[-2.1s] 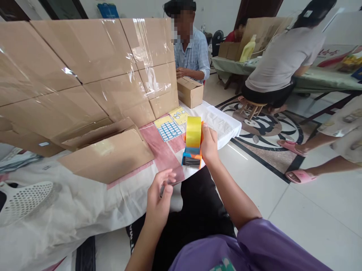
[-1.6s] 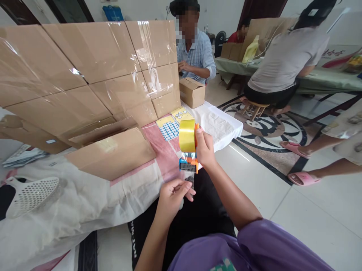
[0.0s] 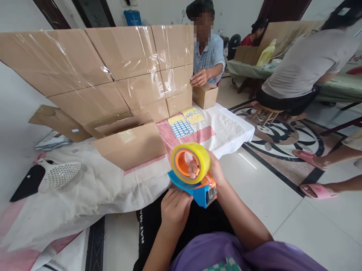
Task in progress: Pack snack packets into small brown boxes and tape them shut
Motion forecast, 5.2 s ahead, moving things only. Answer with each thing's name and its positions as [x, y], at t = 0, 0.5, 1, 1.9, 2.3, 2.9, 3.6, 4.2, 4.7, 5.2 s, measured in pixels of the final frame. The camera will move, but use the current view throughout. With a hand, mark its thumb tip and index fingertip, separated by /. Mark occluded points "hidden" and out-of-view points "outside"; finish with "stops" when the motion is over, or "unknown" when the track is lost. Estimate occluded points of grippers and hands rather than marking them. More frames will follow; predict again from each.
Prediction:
orange and blue tape dispenser with yellow roll: hidden [224, 131] [220, 127] [214, 120] stops
small brown cardboard box: [130, 142] [130, 142] [130, 142] [130, 142] [134, 140] [137, 145] [135, 144] [131, 139] [133, 129] [139, 133]
strip of clear tape: hidden hidden hidden [148, 157] [134, 131] [132, 136] [130, 136] [127, 100] [122, 97] [128, 107]
left hand: [188, 192]/[189, 202] [108, 173]/[109, 174] [131, 155]/[132, 157] [126, 165]/[124, 164] [121, 133]/[113, 118] [115, 140]/[118, 129] [119, 141]/[124, 136] [120, 146]/[112, 144] [117, 138]/[115, 138] [130, 135]/[129, 127]

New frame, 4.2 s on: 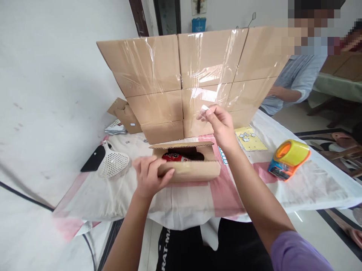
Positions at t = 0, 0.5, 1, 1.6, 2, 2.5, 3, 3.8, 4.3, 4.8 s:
small brown cardboard box: [186, 163] [187, 150] [190, 153] [190, 157] [191, 156] [189, 157] [189, 158] [187, 155] [218, 184] outside
strip of clear tape: [198, 120] [199, 119] [198, 131] [189, 149] [190, 147] [187, 149] [187, 151] [188, 146] [217, 179] outside
left hand: [171, 167]/[165, 162] [169, 155]/[168, 153] [180, 152]/[181, 141] [194, 162]/[181, 143] [192, 161]/[176, 142] [191, 161]/[179, 144] [187, 163]/[187, 151] [187, 164]/[190, 154] [195, 188]/[206, 183] [197, 194]/[200, 182]
right hand: [206, 109]/[206, 119] [204, 106]/[203, 117] [201, 121]/[205, 129] [188, 137]/[188, 142] [189, 132]/[193, 139] [187, 139]/[188, 144] [186, 140]/[187, 145] [194, 140]/[199, 138] [248, 234]/[252, 179] outside

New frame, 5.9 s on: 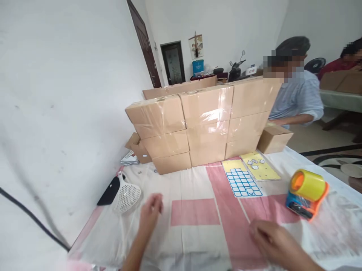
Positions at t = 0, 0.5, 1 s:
small brown cardboard box with white label: [139, 148] [140, 149] [111, 199]
left hand: [161, 194]/[162, 197] [143, 145]/[142, 145] [76, 238]/[74, 237]
right hand: [255, 224]/[257, 233] [245, 241]/[251, 251] [214, 239]/[213, 223]

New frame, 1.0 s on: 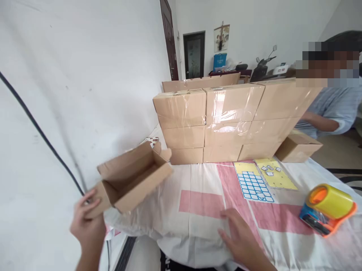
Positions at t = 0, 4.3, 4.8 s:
stack of white snack packets: [152, 142] [144, 144] [141, 141]
left hand: [106, 203]/[104, 202] [159, 147]/[158, 149] unknown

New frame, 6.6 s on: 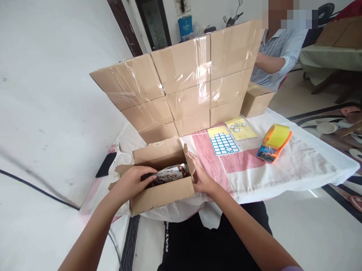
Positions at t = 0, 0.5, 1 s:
stack of white snack packets: [169, 175] [159, 175] [159, 175]
left hand: [154, 174]/[156, 174] [129, 228]/[136, 180] [140, 188]/[134, 175]

